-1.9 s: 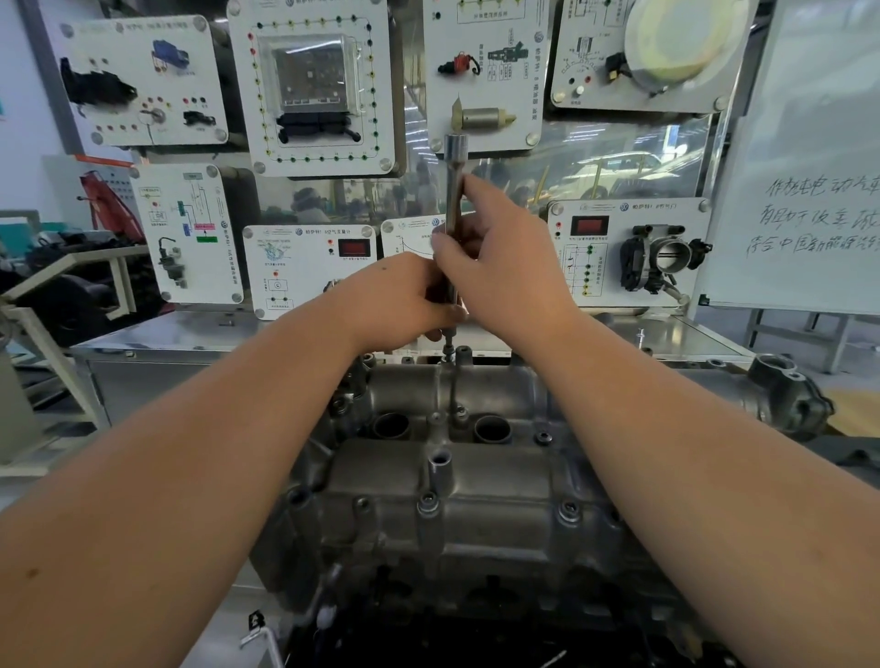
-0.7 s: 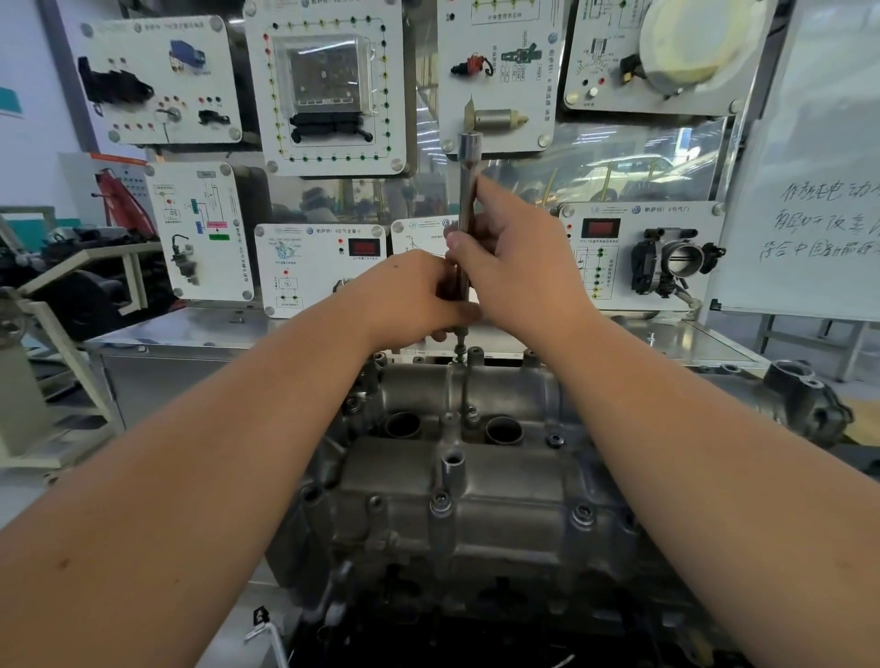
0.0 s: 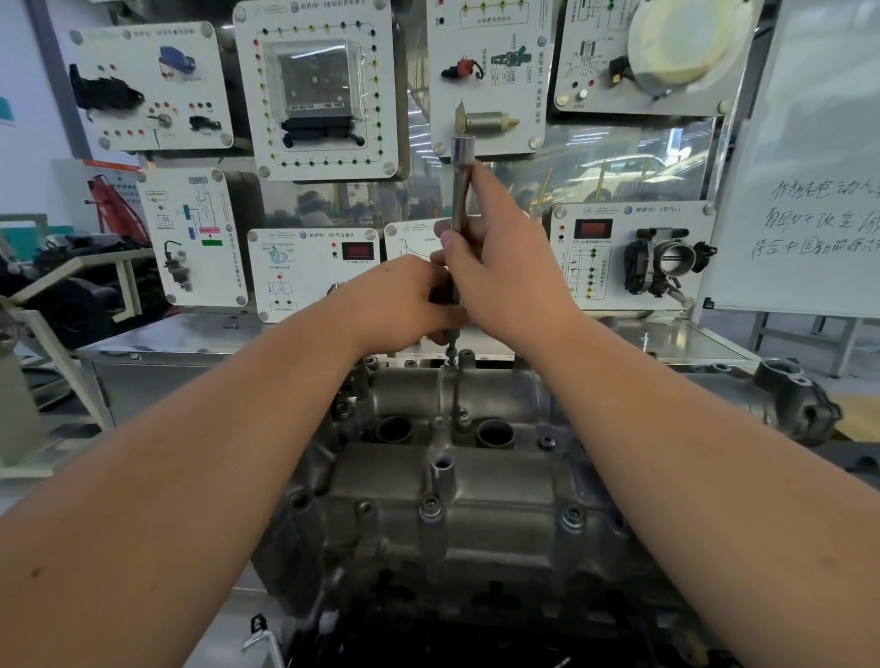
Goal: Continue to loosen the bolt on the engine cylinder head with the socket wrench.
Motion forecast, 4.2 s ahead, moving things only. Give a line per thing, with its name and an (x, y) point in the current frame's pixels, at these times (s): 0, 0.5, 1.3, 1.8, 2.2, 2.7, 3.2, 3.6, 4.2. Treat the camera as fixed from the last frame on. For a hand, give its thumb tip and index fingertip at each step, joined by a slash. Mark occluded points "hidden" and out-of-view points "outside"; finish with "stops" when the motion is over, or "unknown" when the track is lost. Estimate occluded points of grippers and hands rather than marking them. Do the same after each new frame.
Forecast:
right hand: (448, 231)/(458, 164) (436, 234)/(452, 172) (431, 240)/(452, 164) (448, 234)/(449, 190) (453, 234)/(451, 206) (446, 228)/(450, 207) (442, 233)/(445, 219) (434, 233)/(453, 192) (448, 233)/(454, 179)

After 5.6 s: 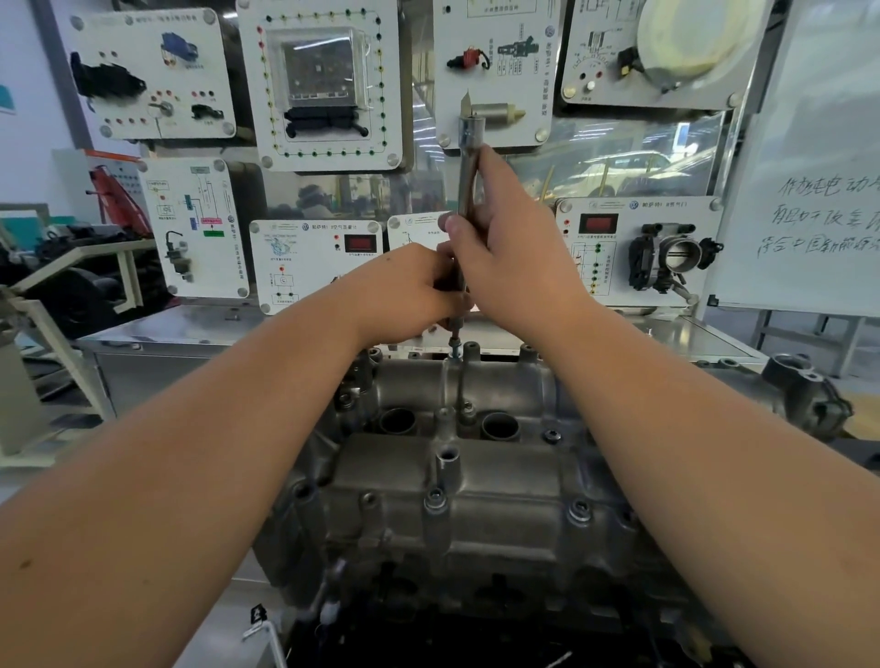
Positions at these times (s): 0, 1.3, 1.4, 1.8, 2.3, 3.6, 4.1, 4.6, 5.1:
right hand: (453, 217)/(462, 156) (456, 216)/(462, 183) (457, 215)/(468, 153) (450, 209)/(455, 193) (452, 215)/(461, 192) (445, 214)/(467, 144) (443, 212)/(466, 155) (447, 210)/(462, 151) (443, 213)/(455, 173)

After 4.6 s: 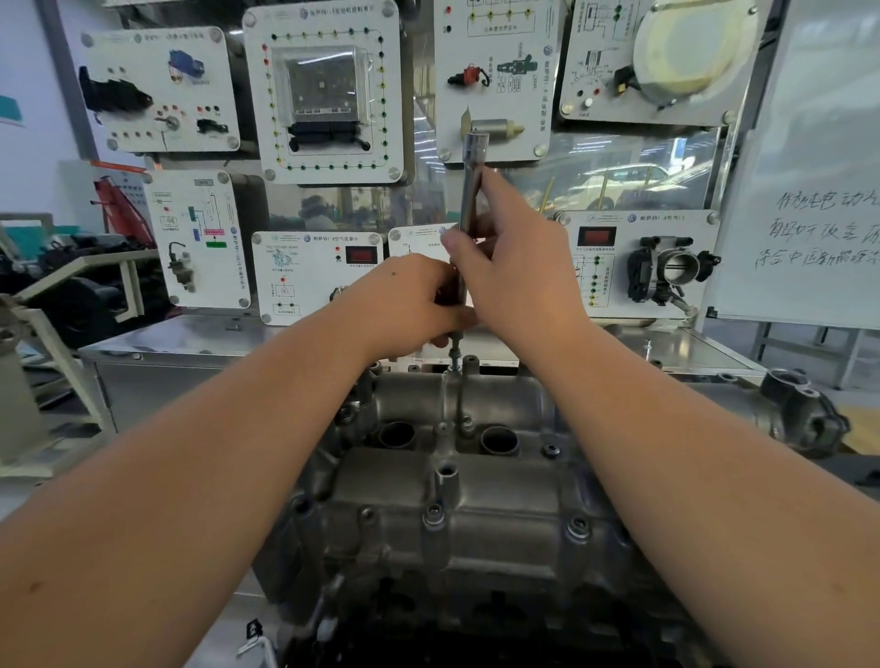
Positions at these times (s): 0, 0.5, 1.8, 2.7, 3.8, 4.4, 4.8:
right hand: (447, 227)/(462, 170) (443, 230)/(455, 190) (456, 227)/(460, 221) (447, 223)/(456, 202) (457, 226)/(461, 182) (444, 227)/(462, 172) (446, 228)/(466, 164)

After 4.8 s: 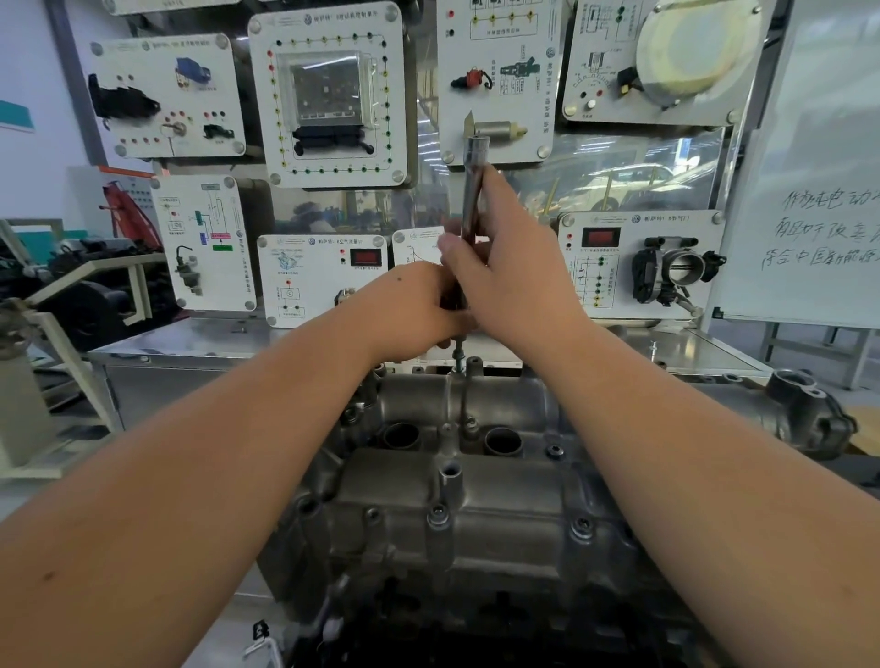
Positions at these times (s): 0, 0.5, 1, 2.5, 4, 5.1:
left hand: (476, 312)/(457, 327) (474, 307)/(462, 325) (480, 313)/(473, 323) stops
right hand: (450, 230)/(469, 166) (451, 233)/(465, 168) (447, 229)/(459, 193) (445, 229)/(465, 170) (457, 224)/(464, 191) (448, 230)/(462, 179)

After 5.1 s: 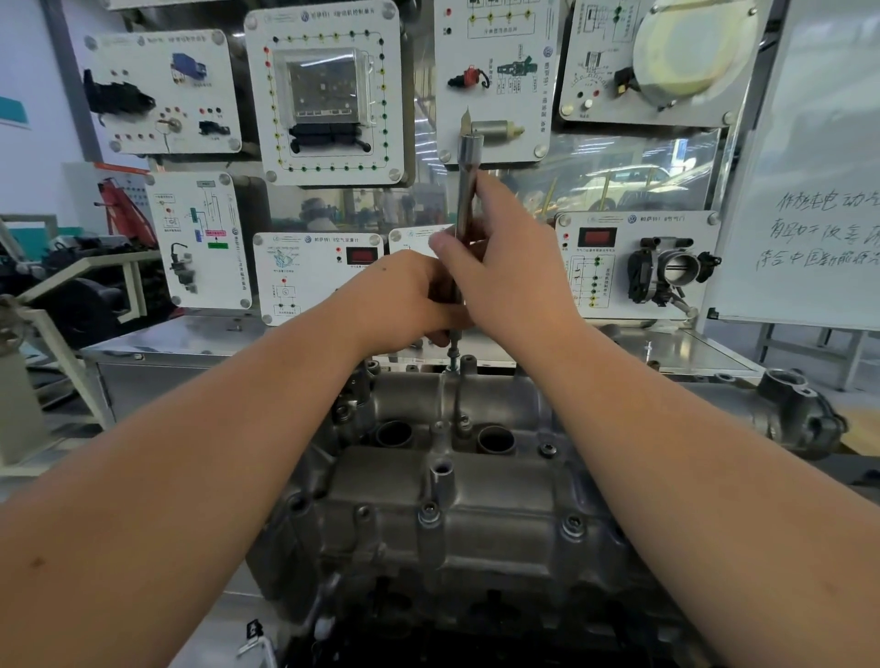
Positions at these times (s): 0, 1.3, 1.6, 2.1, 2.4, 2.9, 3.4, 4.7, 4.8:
left hand: (479, 318)/(470, 321) (463, 309)/(479, 322) (464, 306)/(489, 323) (465, 309)/(482, 319) (473, 314)/(446, 323) (473, 314)/(450, 316) (471, 311)/(464, 320) (469, 312)/(446, 320) (467, 310)/(449, 327)
right hand: (442, 228)/(457, 177) (453, 228)/(464, 167) (453, 228)/(467, 170) (452, 229)/(458, 171) (448, 228)/(459, 220) (448, 225)/(457, 191) (449, 228)/(454, 170) (446, 228)/(453, 183) (449, 227)/(456, 179)

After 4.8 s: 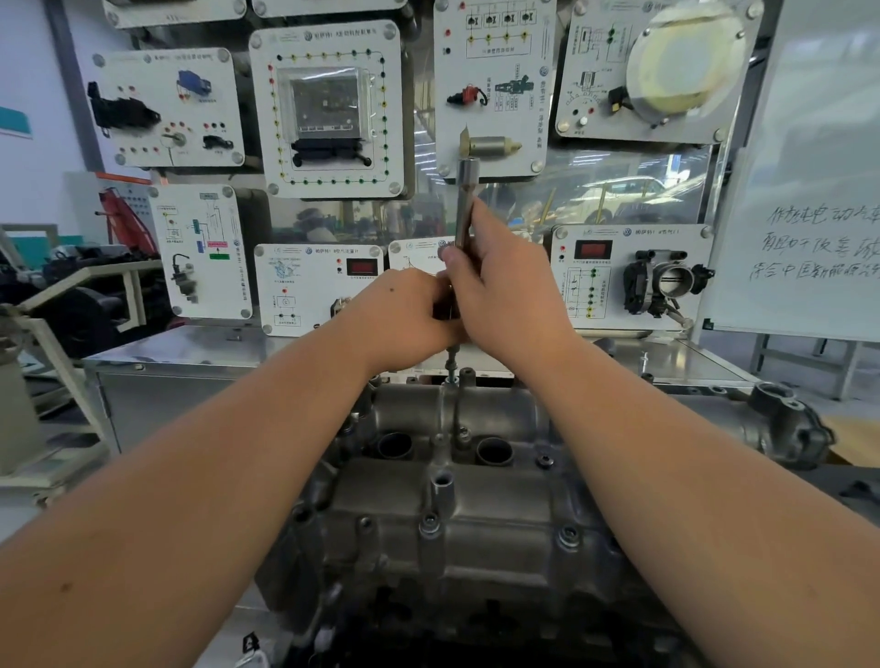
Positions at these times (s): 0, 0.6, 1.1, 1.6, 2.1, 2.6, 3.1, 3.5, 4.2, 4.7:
left hand: (465, 325)/(448, 341) (459, 322)/(471, 339) (462, 321)/(473, 324) (471, 325)/(455, 330) (466, 326)/(456, 334) (460, 321)/(463, 336) (460, 322)/(462, 330) (462, 323)/(468, 329) (474, 329)/(463, 332) (464, 322)/(470, 335)
right hand: (448, 245)/(455, 198) (448, 250)/(471, 180) (435, 251)/(464, 175) (448, 246)/(457, 233) (445, 252)/(454, 213) (446, 248)/(457, 187) (449, 249)/(468, 175) (456, 247)/(464, 191) (444, 247)/(455, 201) (448, 246)/(460, 197)

